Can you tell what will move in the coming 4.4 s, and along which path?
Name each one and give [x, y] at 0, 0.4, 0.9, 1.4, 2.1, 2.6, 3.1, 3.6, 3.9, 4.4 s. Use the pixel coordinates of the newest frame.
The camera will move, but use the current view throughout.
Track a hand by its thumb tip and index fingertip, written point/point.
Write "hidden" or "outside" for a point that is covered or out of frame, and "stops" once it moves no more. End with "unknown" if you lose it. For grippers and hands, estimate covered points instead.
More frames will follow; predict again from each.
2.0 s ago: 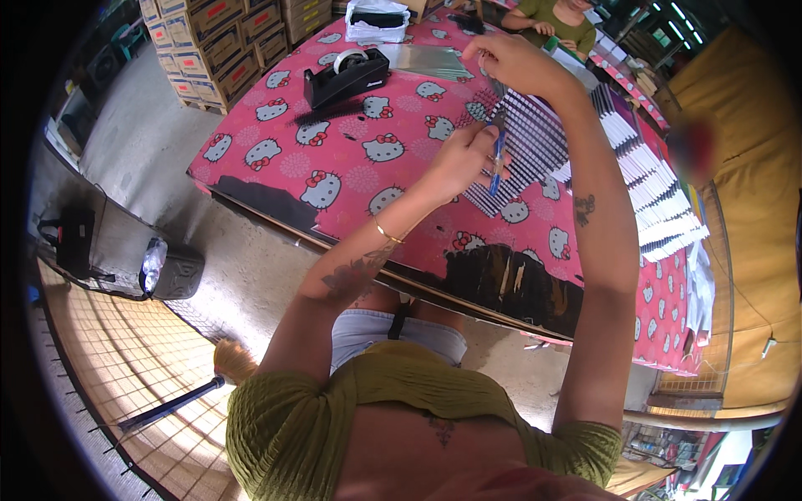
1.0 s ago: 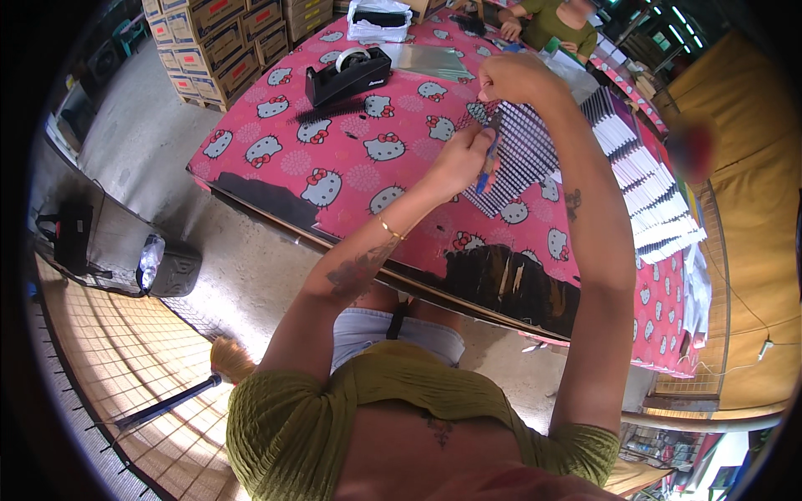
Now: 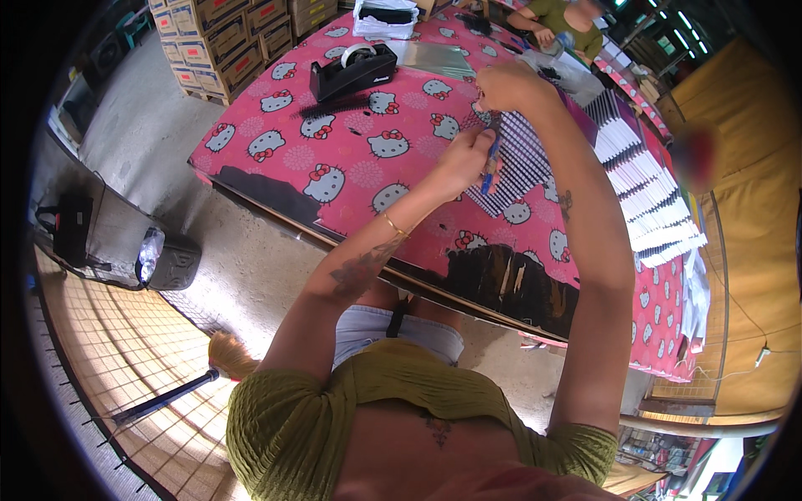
blue-handled cutting pliers: [491, 153] [490, 159] [487, 156] [486, 161] [483, 166] [481, 169] [477, 179] stops
left hand: [491, 133]/[497, 147] [485, 141]/[491, 149] [486, 137]/[492, 147] [483, 142]/[488, 154] [481, 142]/[485, 156] [479, 149]/[484, 160] [478, 155]/[482, 169] [477, 154]/[479, 168] [473, 151]/[478, 163] [470, 157]/[476, 169]
right hand: [481, 105]/[490, 93] [478, 105]/[486, 95] [482, 116]/[488, 99] [486, 115]/[483, 104] [469, 93]/[469, 92] [480, 112]/[473, 107] [478, 113]/[472, 107] [476, 118]/[469, 110] [475, 124]/[470, 113] [471, 130]/[467, 120]

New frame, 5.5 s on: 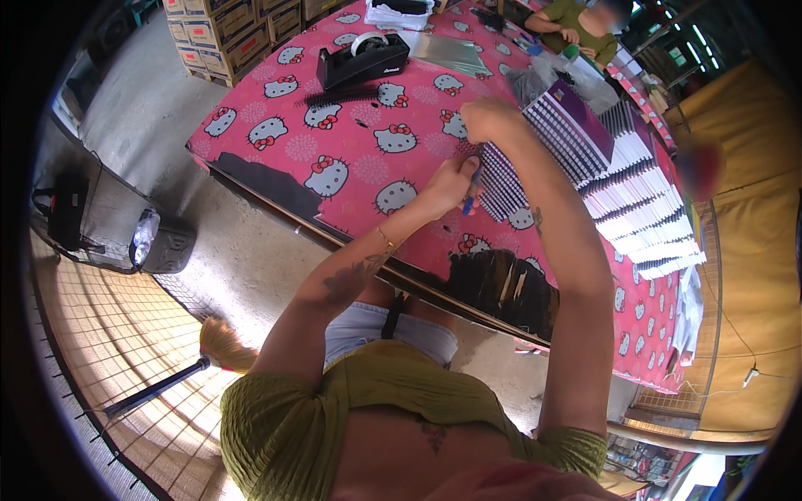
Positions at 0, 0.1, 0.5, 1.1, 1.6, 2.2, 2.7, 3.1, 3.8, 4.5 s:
blue-handled cutting pliers: [475, 179] [473, 183] [473, 181] [469, 184] [466, 184] [462, 192] [462, 193] [460, 200] [403, 180] [399, 177]
bunch of black spiral coil clippings: hidden hidden hidden hidden hidden hidden hidden hidden [594, 111] [621, 61]
left hand: [476, 160]/[480, 172] [477, 163]/[480, 176] [475, 163]/[479, 175] [474, 166]/[475, 179] [469, 165]/[472, 180] [466, 174]/[468, 185] [465, 173]/[467, 183] [462, 177]/[463, 189] [397, 159]/[402, 171] [394, 161]/[397, 174]
right hand: [480, 136]/[474, 125] [479, 136]/[473, 124] [477, 136]/[470, 127] [477, 141]/[471, 131] [474, 141]/[467, 132] [469, 143]/[462, 131] [469, 150]/[459, 137] [457, 140]/[450, 132] [602, 94]/[593, 94] [647, 63]/[638, 56]

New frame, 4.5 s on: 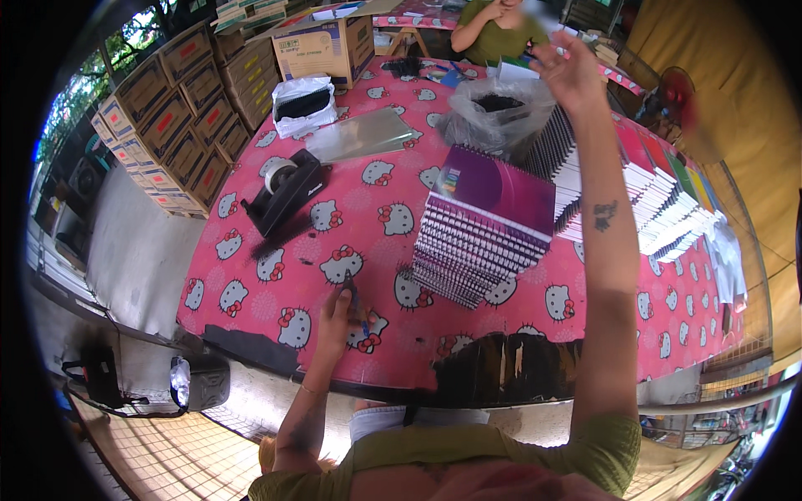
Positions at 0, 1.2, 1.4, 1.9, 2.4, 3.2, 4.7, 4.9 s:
blue-handled cutting pliers: [356, 302] [426, 298] [425, 297] [424, 300] [428, 306] [431, 309] [424, 297] [410, 309]
left hand: [343, 291]/[355, 298] [417, 282]/[426, 289] [417, 279]/[426, 286] [416, 284]/[425, 291] [417, 287]/[426, 294] [418, 289]/[429, 297] [414, 281]/[427, 290] [401, 284]/[410, 292]
right hand: [560, 35]/[547, 32] [407, 250]/[399, 240] [407, 245]/[399, 236] [401, 249]/[396, 241] [389, 249]/[390, 244] [408, 260]/[404, 249] [403, 264]/[402, 255] [379, 261]/[380, 249]

